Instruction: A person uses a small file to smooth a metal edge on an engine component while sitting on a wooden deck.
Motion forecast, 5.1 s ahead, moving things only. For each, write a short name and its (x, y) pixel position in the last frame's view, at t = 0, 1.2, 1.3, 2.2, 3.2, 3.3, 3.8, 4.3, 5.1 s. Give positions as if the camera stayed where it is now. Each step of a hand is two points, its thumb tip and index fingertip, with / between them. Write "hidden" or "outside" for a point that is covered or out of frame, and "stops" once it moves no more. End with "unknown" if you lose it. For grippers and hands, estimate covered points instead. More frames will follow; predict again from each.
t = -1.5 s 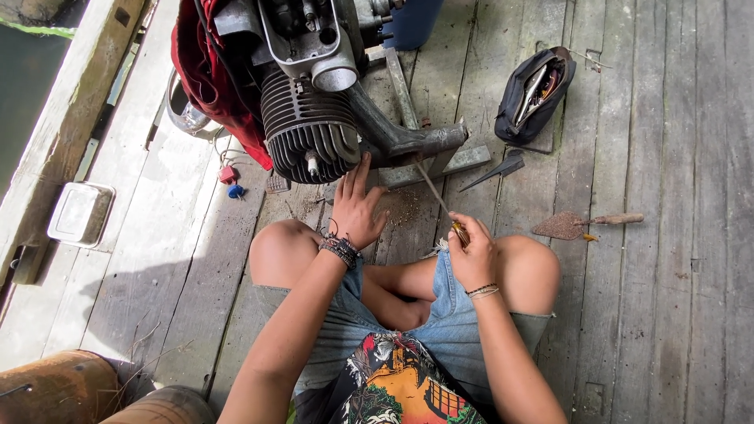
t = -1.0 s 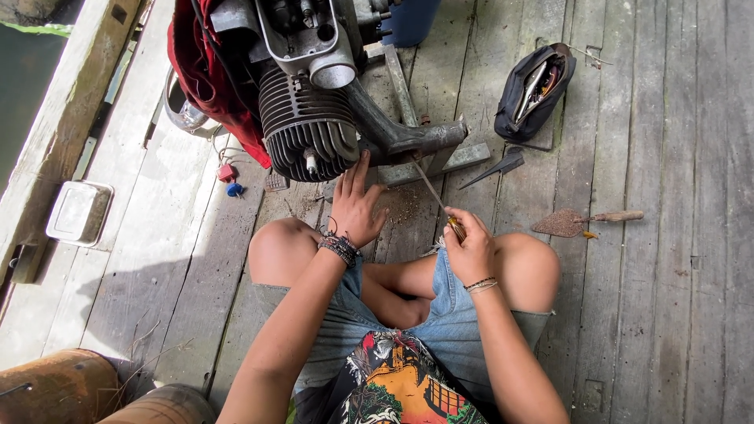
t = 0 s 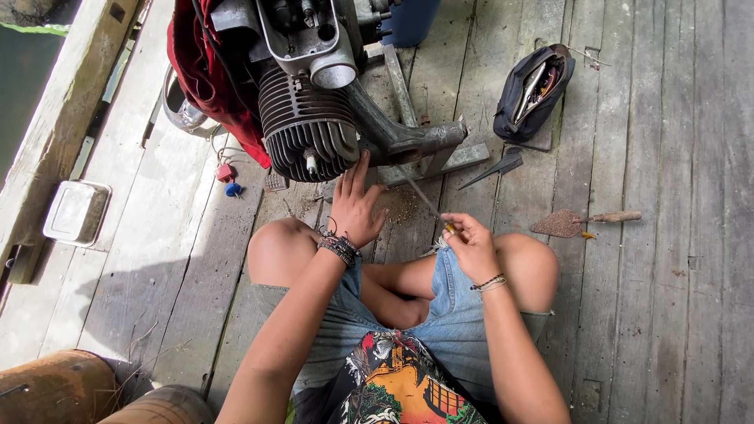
thin metal file with yellow-black handle: (431, 207) (429, 202) (439, 200) (428, 197) (426, 196) (434, 192) (436, 188) (431, 185) (422, 185)
right hand: (446, 235)/(443, 217) (445, 231)/(442, 213) (450, 227)/(447, 207) (438, 220)/(433, 203) (435, 219)/(430, 202) (442, 215)/(437, 196) (447, 209)/(438, 191) (432, 196)/(425, 181) (424, 197)/(419, 180)

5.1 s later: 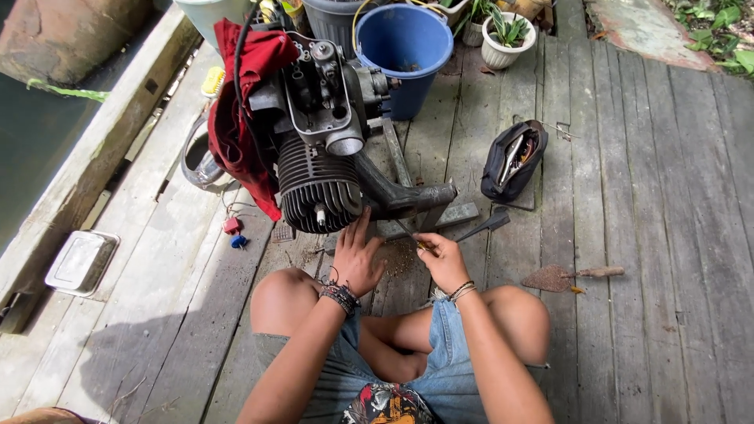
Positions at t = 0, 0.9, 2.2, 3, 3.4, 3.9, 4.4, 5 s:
thin metal file with yellow-black handle: (417, 240) (433, 251) (434, 255) (447, 241) (450, 253) (436, 245) (438, 235) (442, 247)
right hand: (419, 252)/(414, 236) (447, 273)/(439, 257) (446, 280)/(440, 262) (468, 270)/(458, 250) (471, 277)/(460, 261) (455, 271)/(444, 253) (454, 261)/(445, 245) (461, 272)/(454, 257)

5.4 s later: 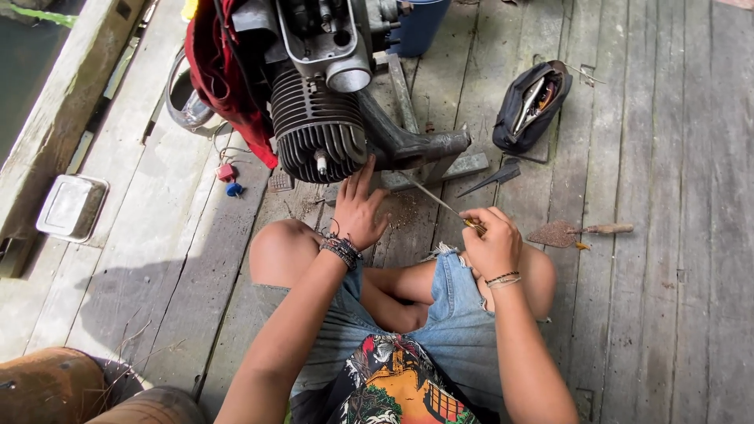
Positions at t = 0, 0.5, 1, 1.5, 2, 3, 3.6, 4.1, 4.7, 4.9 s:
thin metal file with yellow-black handle: (448, 207) (449, 200) (446, 196) (447, 202) (442, 209) (433, 213) (436, 214) (438, 210) (430, 198) (431, 190)
right hand: (472, 232)/(462, 219) (468, 218)/(456, 205) (460, 212)/(448, 199) (465, 224)/(457, 209) (460, 232)/(449, 218) (450, 236)/(443, 220) (447, 233)/(440, 218) (450, 231)/(443, 216) (435, 208)/(427, 193) (435, 202)/(428, 187)

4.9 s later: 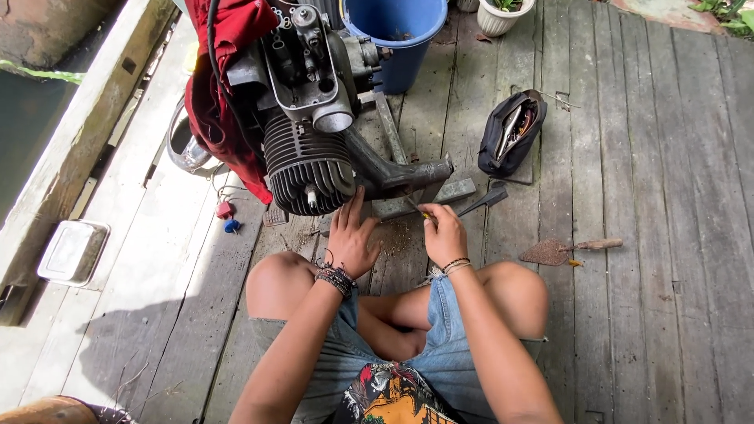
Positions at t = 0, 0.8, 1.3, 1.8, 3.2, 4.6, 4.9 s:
thin metal file with yellow-black handle: (422, 212) (423, 220) (432, 225) (440, 225) (415, 234) stops
right hand: (426, 223)/(419, 209) (433, 233)/(424, 219) (450, 242)/(440, 229) (457, 244)/(447, 230) (433, 256)/(427, 242) (424, 261)/(421, 248) (428, 261)/(425, 248)

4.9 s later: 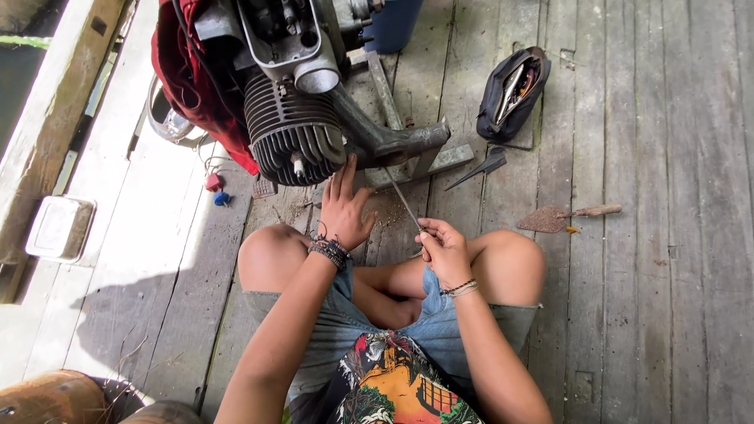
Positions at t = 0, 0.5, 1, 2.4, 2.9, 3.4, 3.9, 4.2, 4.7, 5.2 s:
thin metal file with yellow-black handle: (410, 212) (405, 210) (417, 203) (410, 185) (433, 179) (439, 188) (420, 182) (437, 194) (433, 189) (427, 186)
right hand: (425, 234)/(421, 221) (423, 233)/(419, 220) (433, 230)/(430, 217) (411, 197)/(407, 181) (442, 190)/(432, 175) (463, 202)/(454, 190) (428, 191)/(418, 178) (464, 202)/(451, 194) (453, 197)/(440, 190) (446, 195)/(428, 184)

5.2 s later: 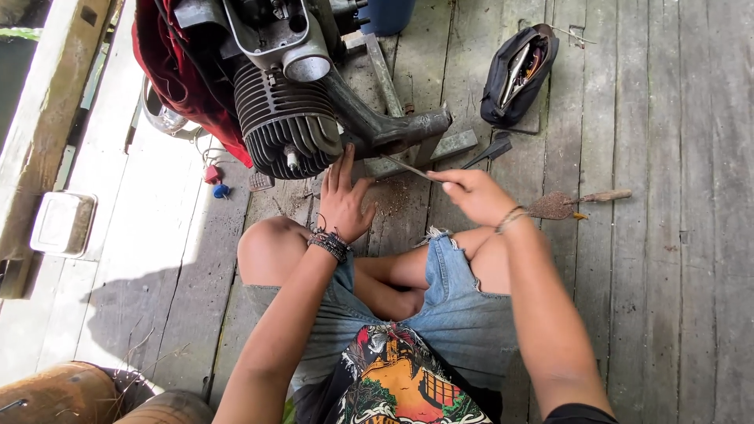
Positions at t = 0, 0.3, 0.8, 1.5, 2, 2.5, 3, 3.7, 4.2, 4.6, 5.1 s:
thin metal file with yellow-black handle: (431, 178) (418, 162) (430, 181) (434, 176) (428, 182) (428, 185) (423, 192) (420, 193) (423, 179) (432, 173) (427, 181)
right hand: (451, 187)/(433, 176) (431, 177)/(415, 163) (447, 190)/(432, 181) (456, 186)/(438, 177) (444, 194)/(429, 181) (444, 193)/(428, 181) (442, 206)/(429, 192) (435, 203)/(423, 190) (429, 186)/(418, 173) (444, 176)/(429, 166) (436, 182)/(424, 171)

